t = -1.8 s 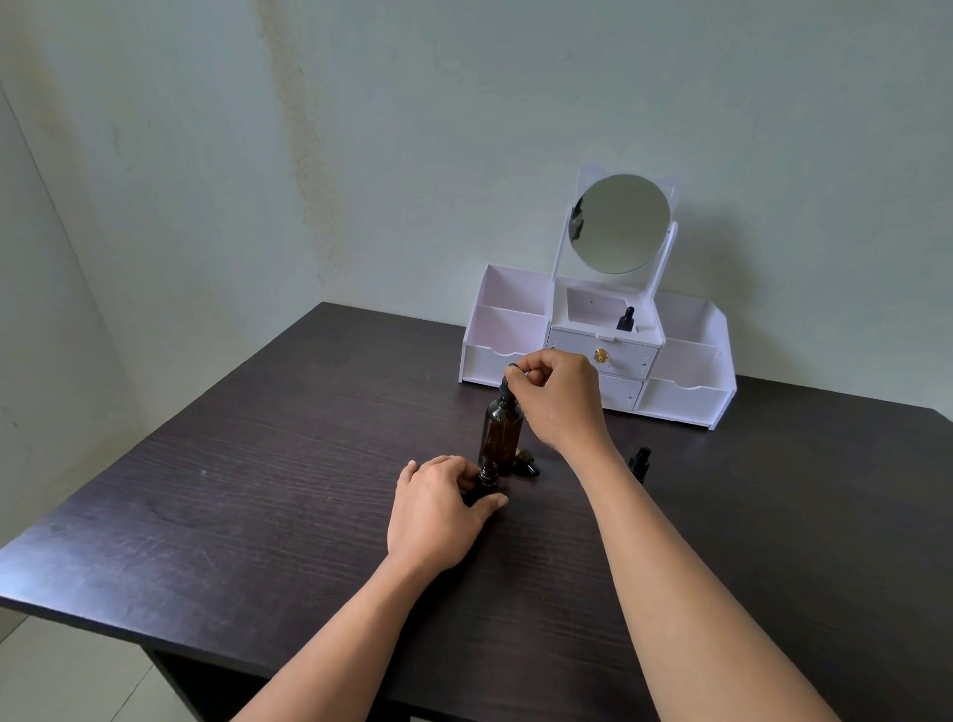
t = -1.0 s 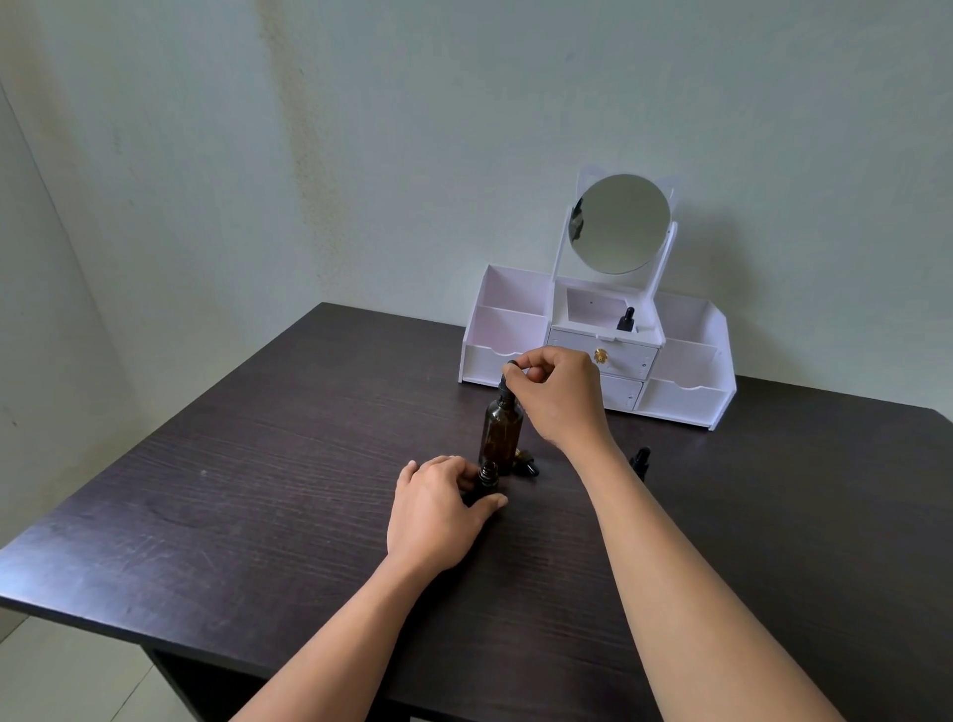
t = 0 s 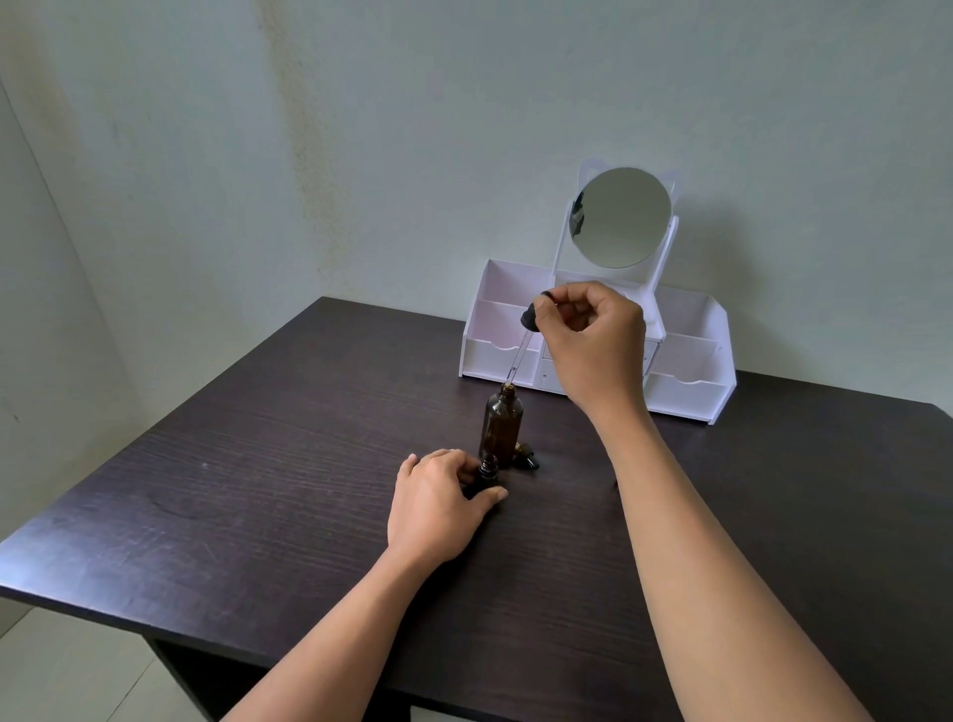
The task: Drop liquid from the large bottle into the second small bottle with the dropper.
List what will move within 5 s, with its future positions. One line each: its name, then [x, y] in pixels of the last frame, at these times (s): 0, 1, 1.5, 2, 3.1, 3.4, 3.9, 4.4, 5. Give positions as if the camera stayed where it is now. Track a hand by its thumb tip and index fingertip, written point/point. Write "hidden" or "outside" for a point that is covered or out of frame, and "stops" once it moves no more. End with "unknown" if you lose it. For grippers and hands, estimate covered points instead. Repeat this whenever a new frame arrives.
large black-bulb glass dropper: [530, 323] [511, 367] [503, 395] [503, 399] [543, 320] [536, 329] [522, 348] [521, 351] [516, 358]
right hand: [541, 298]/[542, 303] [518, 339]/[522, 343] [508, 367]/[511, 371] [508, 371]/[509, 385] [561, 299]/[561, 304] [552, 306]/[554, 308] [534, 326]/[536, 330] [533, 328]/[532, 334] [527, 337]/[527, 343]

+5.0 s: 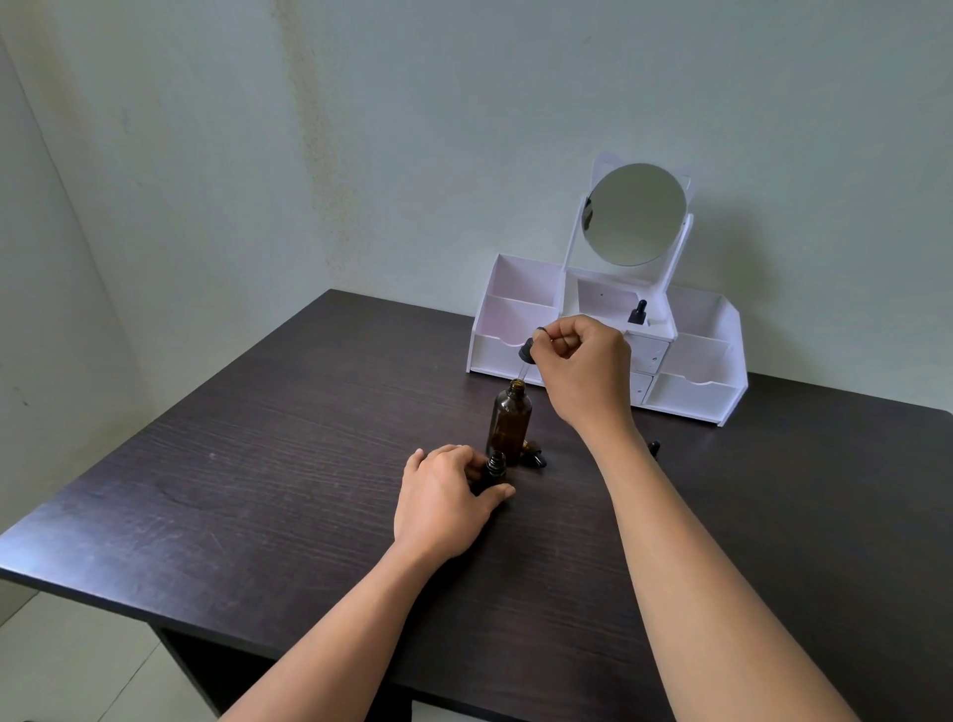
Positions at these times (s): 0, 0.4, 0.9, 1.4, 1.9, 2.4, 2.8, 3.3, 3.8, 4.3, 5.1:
large black-bulb glass dropper: [527, 354] [524, 362] [516, 379] [515, 384] [515, 380] [515, 385] [514, 385] [513, 385] [534, 340] [538, 331] [518, 387]
right hand: [539, 333]/[539, 340] [532, 342]/[534, 349] [521, 358]/[523, 362] [515, 360]/[520, 371] [514, 353]/[519, 362] [511, 358]/[520, 366] [512, 360]/[519, 365] [512, 359]/[519, 365] [537, 311]/[541, 324] [546, 295]/[552, 308] [522, 356]/[529, 366]

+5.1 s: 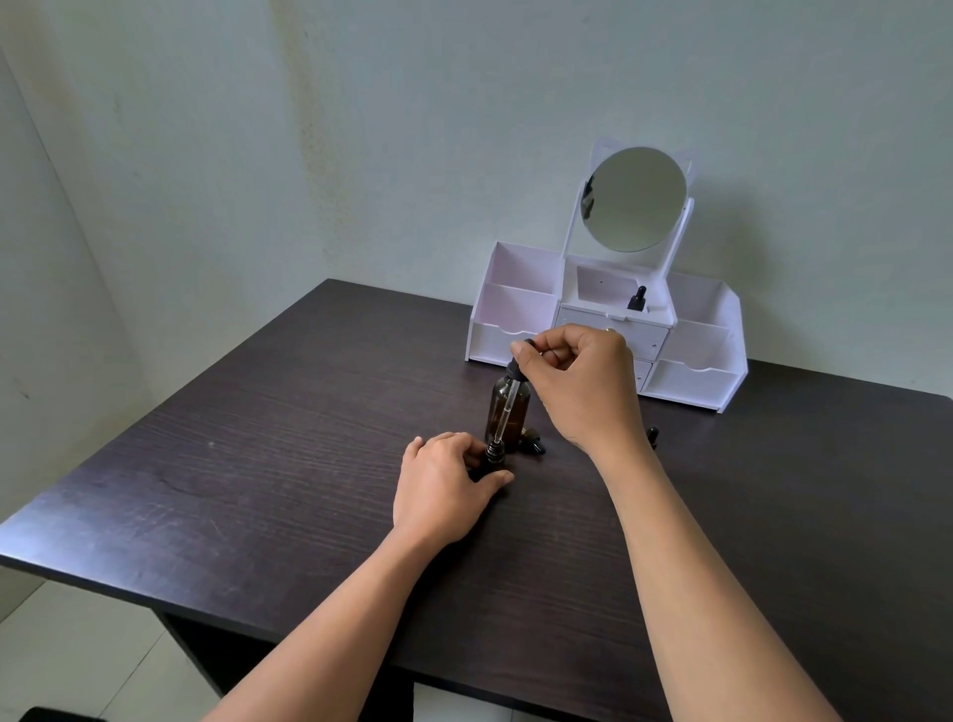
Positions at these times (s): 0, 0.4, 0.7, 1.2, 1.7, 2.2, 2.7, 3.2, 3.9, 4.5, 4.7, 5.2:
large black-bulb glass dropper: [515, 374] [513, 377] [514, 380] [507, 383] [505, 386] [508, 389] [507, 388] [507, 392] [506, 390] [554, 305] [549, 313] [529, 336]
right hand: [519, 342]/[527, 352] [517, 343]/[525, 358] [516, 346]/[523, 362] [505, 350]/[514, 359] [505, 355]/[515, 365] [510, 358]/[518, 370] [511, 358]/[519, 370] [510, 362]/[516, 373] [509, 361]/[517, 373] [569, 277]/[570, 287] [563, 282]/[564, 291] [535, 306]/[538, 315]

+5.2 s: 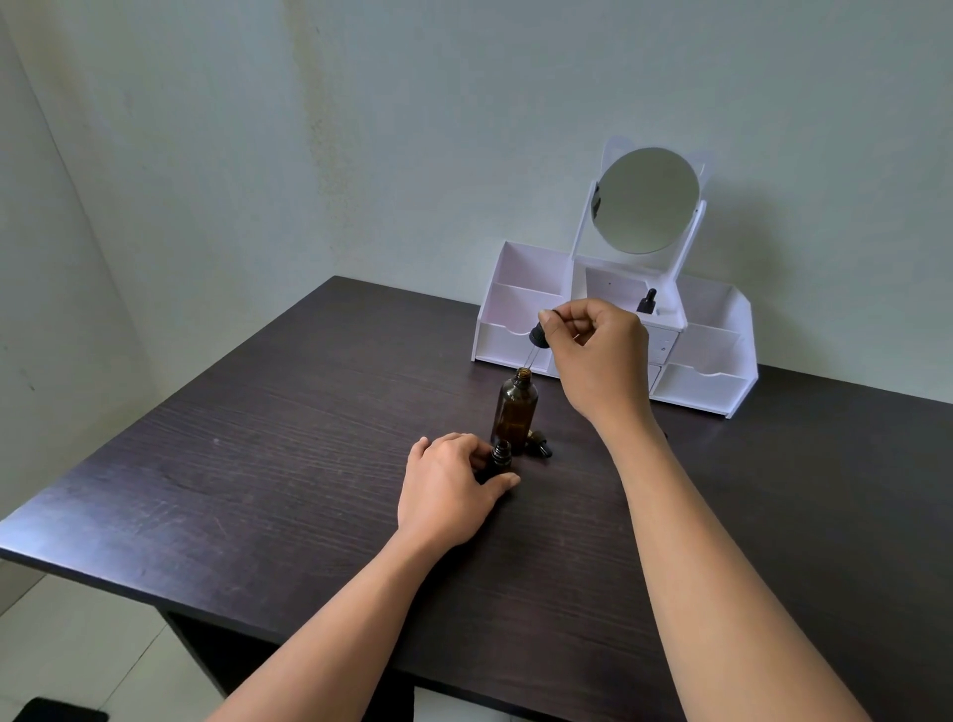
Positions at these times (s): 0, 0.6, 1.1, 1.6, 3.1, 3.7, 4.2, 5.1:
large black-bulb glass dropper: [539, 338] [536, 345] [529, 350] [528, 358] [521, 374] [522, 373] [545, 320] [526, 374]
right hand: [546, 308]/[548, 317] [541, 316]/[542, 330] [531, 324]/[534, 337] [530, 331]/[533, 345] [513, 354]/[525, 355] [520, 350]/[527, 356] [551, 292]/[556, 302] [527, 344]/[536, 356]

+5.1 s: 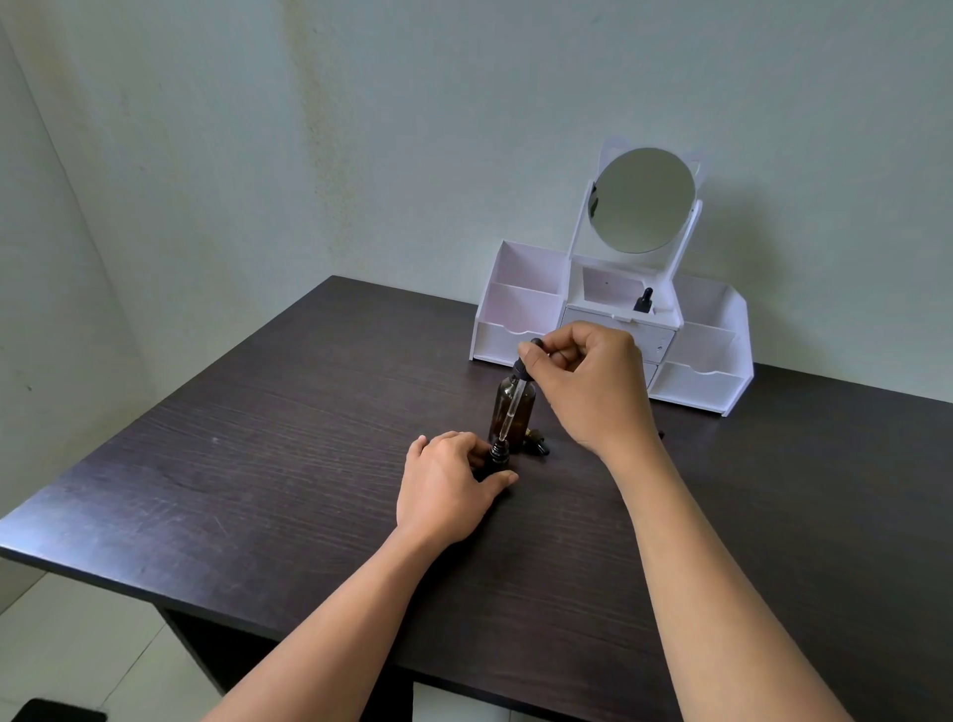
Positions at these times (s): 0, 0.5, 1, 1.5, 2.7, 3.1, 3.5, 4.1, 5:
large black-bulb glass dropper: [523, 372] [513, 387] [518, 390] [512, 395] [512, 399] [511, 395] [511, 399] [518, 391] [553, 318]
right hand: [524, 342]/[533, 354] [513, 360]/[523, 372] [520, 362]/[532, 381] [511, 368]/[522, 379] [516, 368]/[521, 382] [516, 364]/[520, 376] [516, 368]/[520, 378] [524, 360]/[530, 373] [567, 290]/[566, 297]

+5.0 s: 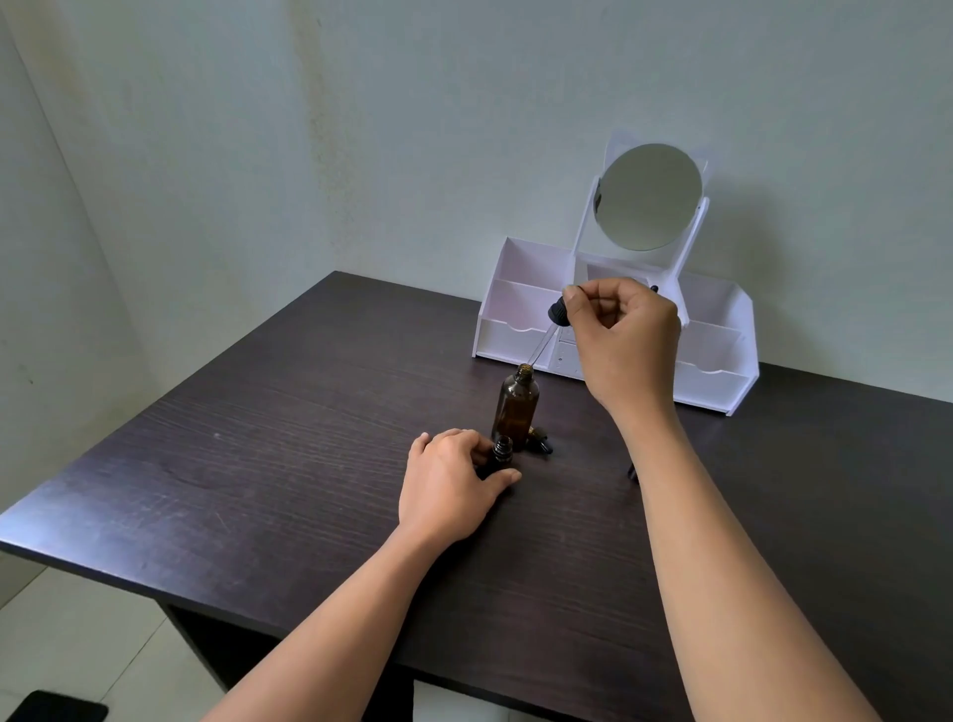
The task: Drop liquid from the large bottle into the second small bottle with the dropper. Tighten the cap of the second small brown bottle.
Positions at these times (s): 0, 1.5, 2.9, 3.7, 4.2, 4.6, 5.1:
large black-bulb glass dropper: [558, 316] [529, 364] stops
small black dropper cap: [539, 442] [543, 444] [516, 415] [503, 444] stops
right hand: [573, 287]/[572, 294] [542, 442]/[550, 433] [530, 398]/[519, 378] [508, 428]/[501, 409] [502, 433]/[498, 389] [504, 430]/[505, 377] [503, 428]/[509, 369]

